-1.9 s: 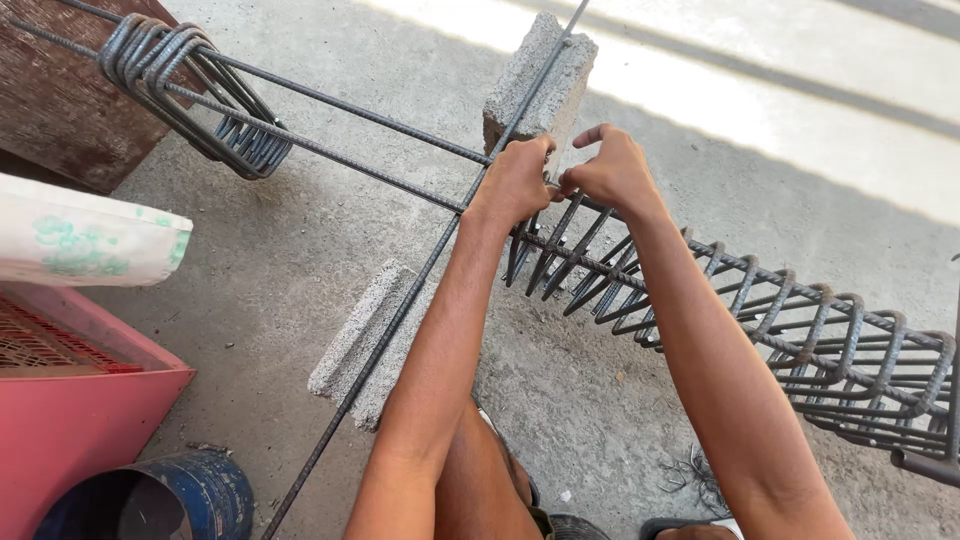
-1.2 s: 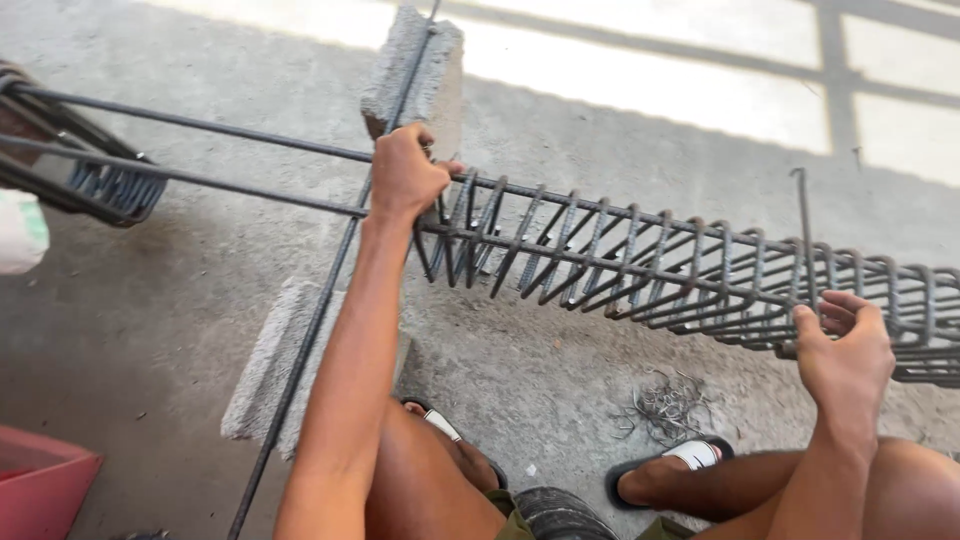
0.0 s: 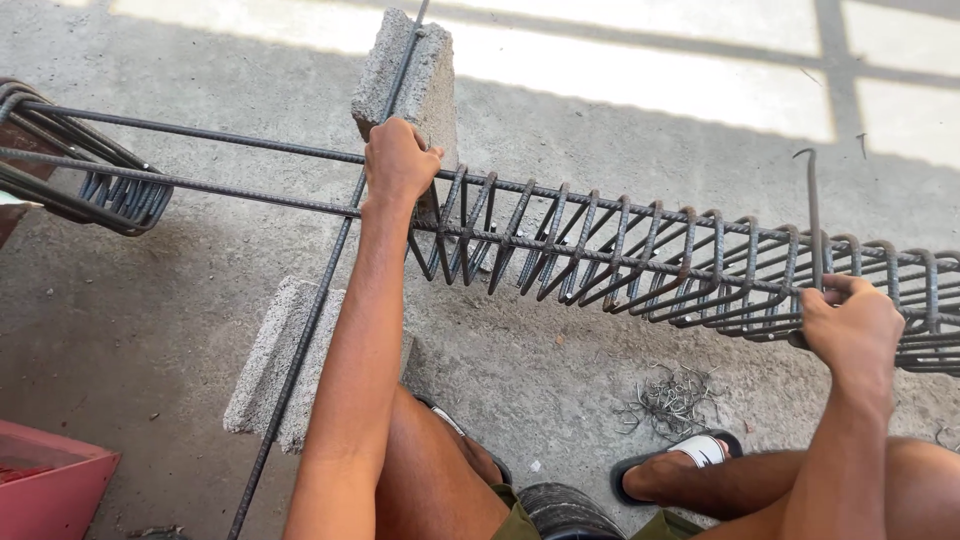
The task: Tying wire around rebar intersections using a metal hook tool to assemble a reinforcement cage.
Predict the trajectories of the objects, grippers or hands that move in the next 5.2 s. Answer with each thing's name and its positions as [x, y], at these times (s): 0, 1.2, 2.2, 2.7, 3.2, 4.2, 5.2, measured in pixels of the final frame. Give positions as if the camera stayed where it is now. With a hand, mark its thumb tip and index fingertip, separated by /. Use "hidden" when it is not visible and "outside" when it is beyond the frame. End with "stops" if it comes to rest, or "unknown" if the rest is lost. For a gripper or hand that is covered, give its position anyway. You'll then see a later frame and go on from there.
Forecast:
metal hook tool with T-handle: [816, 247] [469, 244] [469, 250] [462, 254] [468, 255] stops
right hand: [817, 300]/[826, 290] [494, 284]/[513, 307] [495, 298]/[500, 290] [480, 302]/[494, 287] [489, 301]/[493, 291] [488, 308]/[472, 297] [503, 301]/[481, 290]

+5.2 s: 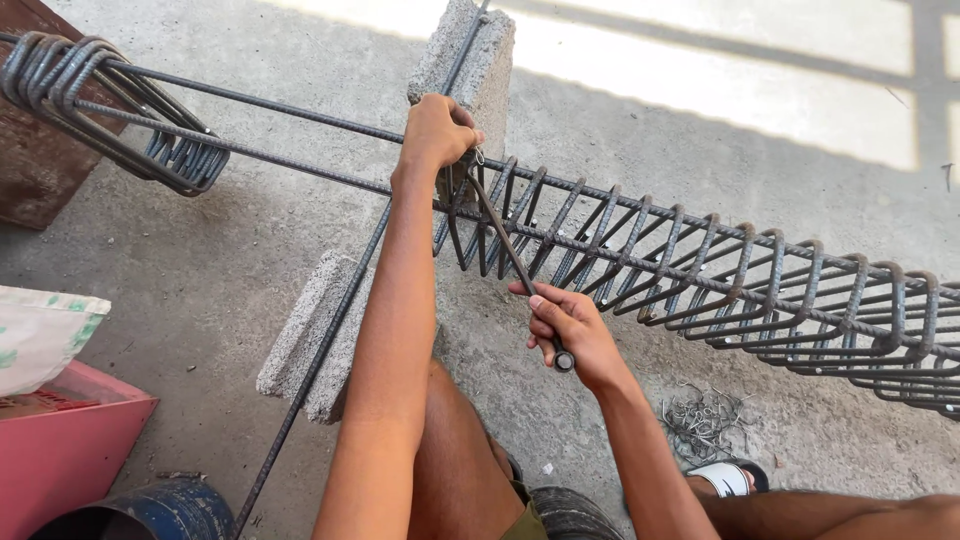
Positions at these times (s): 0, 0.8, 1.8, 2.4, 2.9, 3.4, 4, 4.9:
metal hook tool with T-handle: [510, 252] [513, 299] [513, 299] [484, 210] [474, 201] [471, 204] [471, 199] [799, 226]
left hand: [478, 140]/[471, 131] [499, 175]/[474, 136] [491, 163]/[477, 148] [459, 189]/[461, 194] [459, 195]/[465, 192] [458, 188]/[461, 196] [447, 161]/[457, 170] [582, 275]/[533, 279]
right hand: [534, 300]/[512, 287] [546, 347]/[514, 336] [537, 350]/[511, 333] [485, 244]/[470, 229] [457, 257]/[446, 238] [450, 259]/[442, 241] [448, 258]/[442, 239] [810, 287]/[819, 247]

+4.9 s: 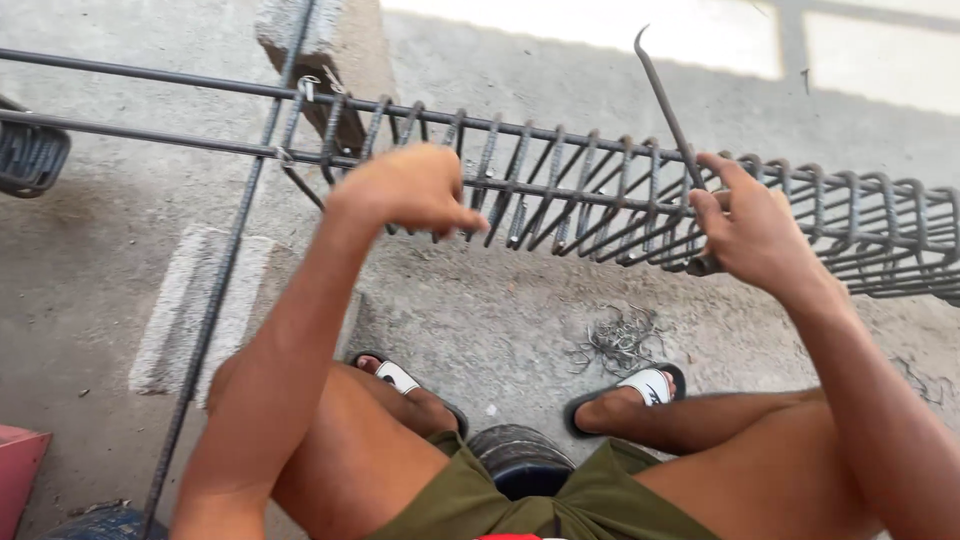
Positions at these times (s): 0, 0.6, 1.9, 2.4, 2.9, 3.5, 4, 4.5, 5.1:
metal hook tool with T-handle: [678, 138] [733, 168] [745, 171] [742, 177] [737, 181] [738, 167] [752, 174] stops
short piece of tie wire: hidden hidden [600, 348] [589, 344] [598, 346] [664, 370] [638, 249] [612, 200] [627, 215]
left hand: [481, 226]/[430, 240] [613, 355]/[591, 331] [606, 351]/[604, 347] [585, 356]/[591, 347] [596, 351]/[606, 345] [656, 371]/[674, 369] [652, 246]/[652, 252] [605, 207]/[604, 197] [636, 212]/[625, 238]
right hand: [695, 197]/[700, 156] [751, 221]/[739, 188] [747, 225]/[747, 188] [741, 231]/[745, 189] [734, 231]/[743, 191] [728, 221]/[740, 181] [717, 182]/[697, 180] [630, 224]/[611, 231] [616, 248]/[617, 242]

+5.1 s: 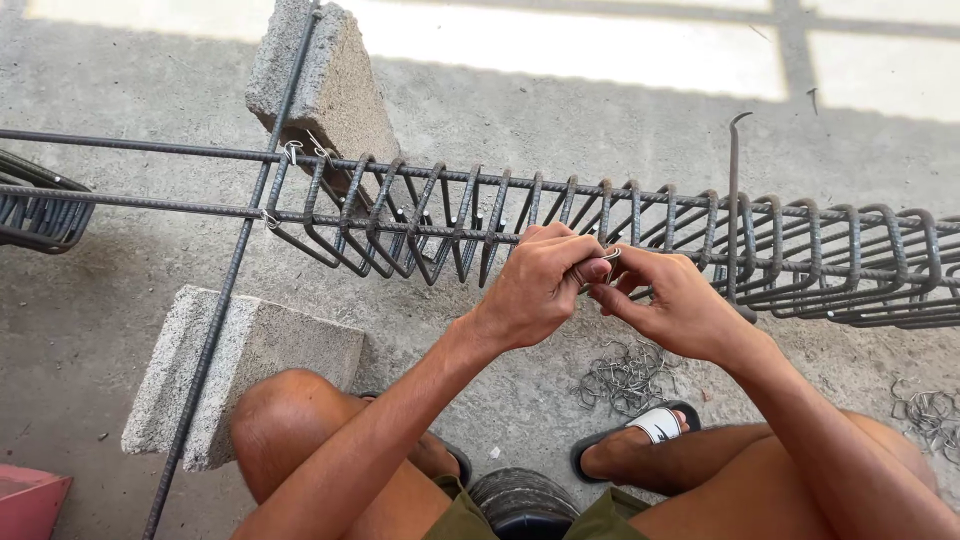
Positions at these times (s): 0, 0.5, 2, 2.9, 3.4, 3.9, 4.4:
short piece of tie wire: [603, 260] [603, 245] [595, 294] [593, 297] [596, 274] [598, 281] [578, 297]
left hand: [607, 259]/[599, 283] [594, 243]/[594, 279] [590, 283]/[570, 321] [603, 299]/[577, 335] [584, 281]/[586, 268] [592, 279]/[596, 290] [553, 298]/[579, 311]
right hand: [594, 291]/[597, 285] [601, 284]/[601, 290] [606, 306]/[608, 311] [605, 302]/[618, 323] [599, 296]/[606, 298] [604, 298]/[613, 301] [593, 311]/[598, 321]

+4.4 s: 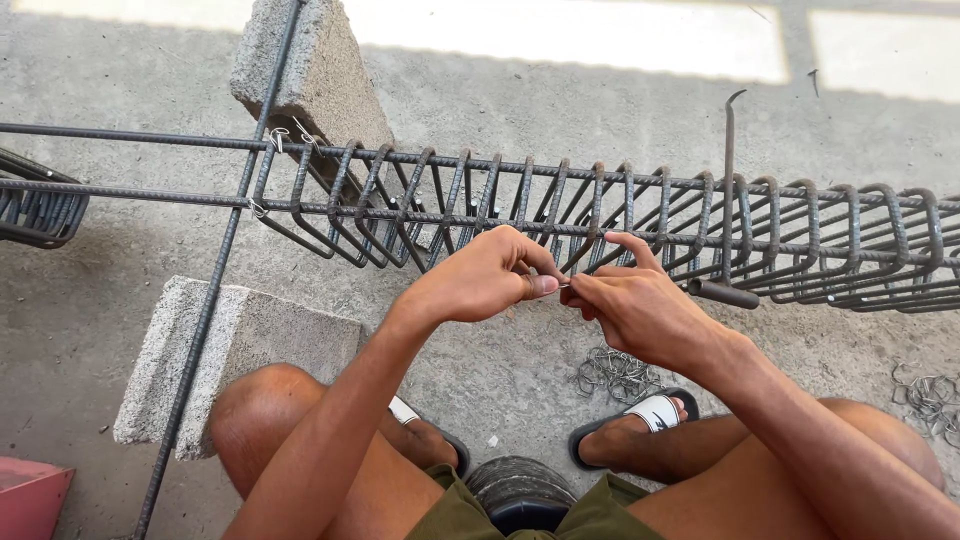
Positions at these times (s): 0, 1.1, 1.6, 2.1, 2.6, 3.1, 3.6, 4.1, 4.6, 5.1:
short piece of tie wire: [566, 282] [558, 292] [558, 265] [567, 284] [573, 284] [581, 245] [573, 251] [581, 257] [542, 238] [413, 249]
left hand: [541, 283]/[566, 295] [545, 292]/[554, 289] [544, 249]/[570, 248] [561, 268]/[576, 259] [562, 265]/[578, 252] [565, 216]/[561, 246] [561, 219]/[558, 258] [569, 243]/[551, 259] [514, 220]/[492, 250] [290, 173]/[301, 197]
right hand: [581, 296]/[586, 306] [605, 297]/[569, 292] [580, 292]/[580, 295] [563, 282]/[594, 341] [566, 279]/[584, 334] [601, 262]/[592, 296] [590, 269]/[579, 302] [603, 265]/[600, 310] [583, 254]/[583, 254] [438, 276]/[443, 273]

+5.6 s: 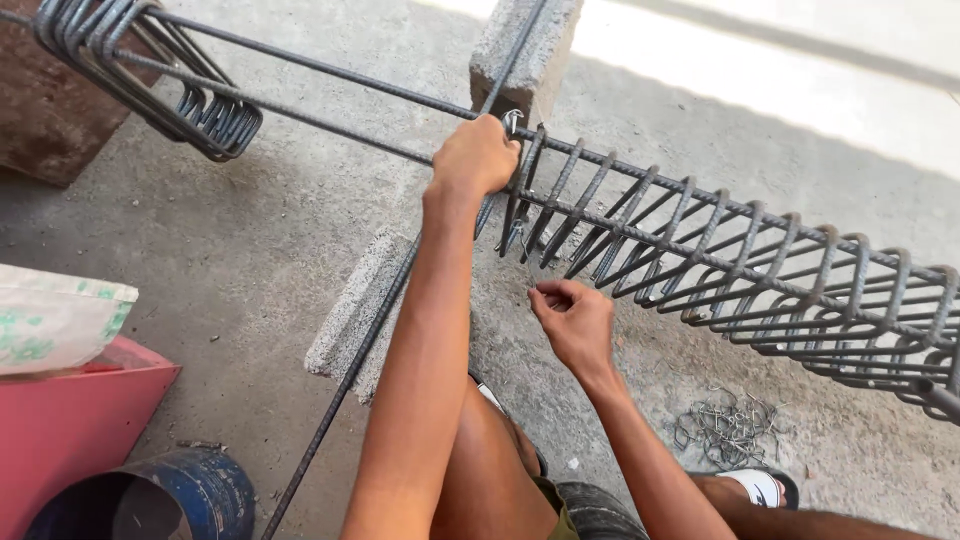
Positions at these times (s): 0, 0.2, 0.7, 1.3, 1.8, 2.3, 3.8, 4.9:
metal hook tool with T-handle: [951, 382] [951, 382] [951, 382] [951, 382] [951, 382] [951, 382] [951, 382] outside
short piece of tie wire: [526, 270] [523, 257] [530, 271] [516, 231] [526, 222] [523, 218] [530, 200] [555, 220]
left hand: [514, 148]/[504, 156] [510, 156]/[502, 168] [518, 152]/[503, 158] [498, 175]/[489, 198] [501, 154]/[495, 156] [515, 153]/[497, 161] [516, 182]/[508, 189] [556, 218]/[501, 197]
right hand: [531, 298]/[536, 292] [524, 285]/[529, 278] [532, 301]/[532, 297] [516, 243]/[520, 238] [533, 232]/[515, 246] [529, 231]/[515, 257] [529, 208]/[522, 230] [957, 352]/[928, 357]

